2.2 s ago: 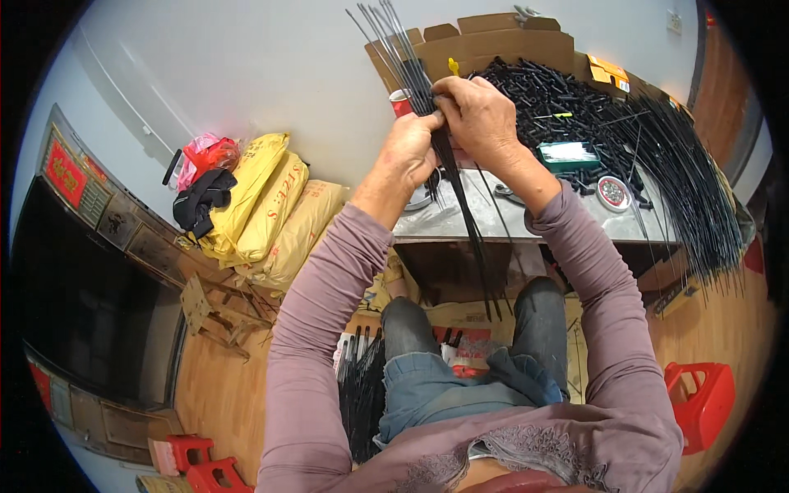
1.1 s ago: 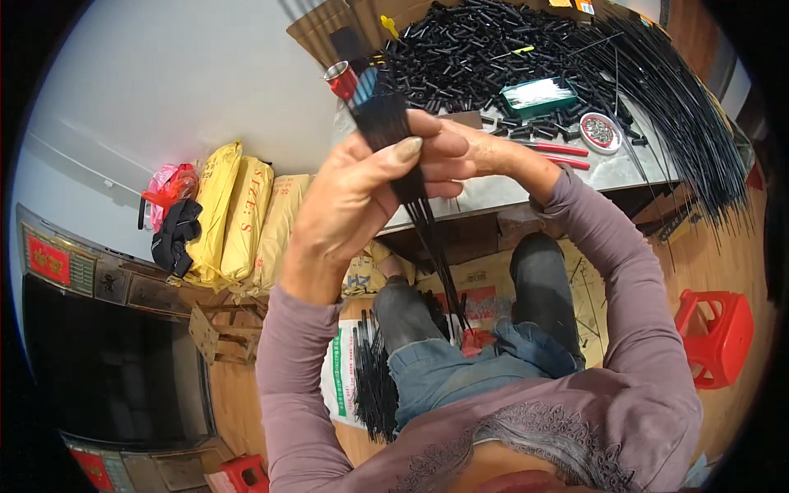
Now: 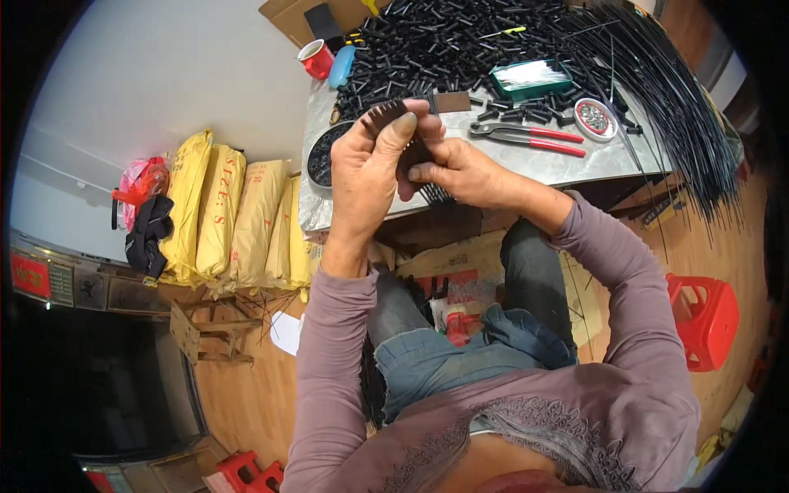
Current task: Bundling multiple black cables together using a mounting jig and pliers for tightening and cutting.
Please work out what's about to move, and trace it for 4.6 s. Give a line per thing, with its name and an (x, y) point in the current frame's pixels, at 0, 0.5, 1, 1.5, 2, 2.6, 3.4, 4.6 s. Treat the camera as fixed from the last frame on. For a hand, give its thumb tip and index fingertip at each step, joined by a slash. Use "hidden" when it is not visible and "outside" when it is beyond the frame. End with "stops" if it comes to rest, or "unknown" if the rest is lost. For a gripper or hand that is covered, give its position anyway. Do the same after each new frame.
bundle of black rods: (417, 160) (418, 160) (429, 164) (432, 166) (435, 167) (431, 169) (424, 168) (453, 149)
thin silver wire: hidden hidden (486, 33) (433, 91) (430, 98) (411, 108) (400, 108) hidden
left hand: (403, 120)/(410, 106) (412, 117)/(420, 106) (423, 111)/(434, 100) (426, 114)/(438, 103) (439, 117)/(452, 106) (433, 136)/(433, 121) (427, 128)/(430, 125) (474, 216)/(448, 146)
right hand: (412, 176)/(405, 183) (523, 75)/(527, 72) (503, 36)/(502, 35) (445, 92)/(446, 84) (449, 92)/(446, 80) (419, 110)/(423, 91) (404, 109)/(412, 93) (533, 72)/(534, 67)

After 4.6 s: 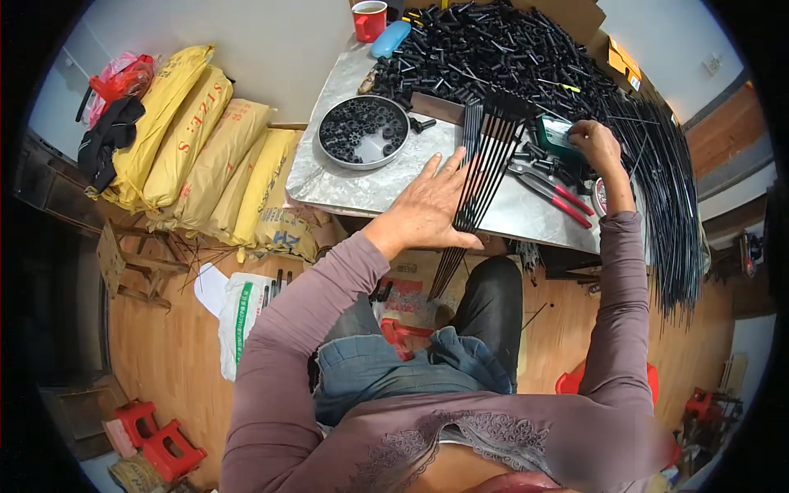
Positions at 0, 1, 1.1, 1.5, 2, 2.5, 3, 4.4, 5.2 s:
bundle of black rods: (483, 175) (510, 200) (510, 199) (512, 202) (515, 205) (512, 202) (513, 202) (499, 210) (481, 212)
thin silver wire: hidden (565, 124) (566, 124) (575, 127) (587, 131) (584, 126) (585, 125) (556, 164) (524, 194)
right hand: (573, 136)/(574, 130) (581, 138)/(582, 136) (583, 138)/(584, 135) (547, 113)/(542, 108) (496, 116)/(490, 110) (495, 111)/(492, 107) (501, 111)/(495, 110) (570, 124)/(571, 120) (576, 139)/(579, 137)

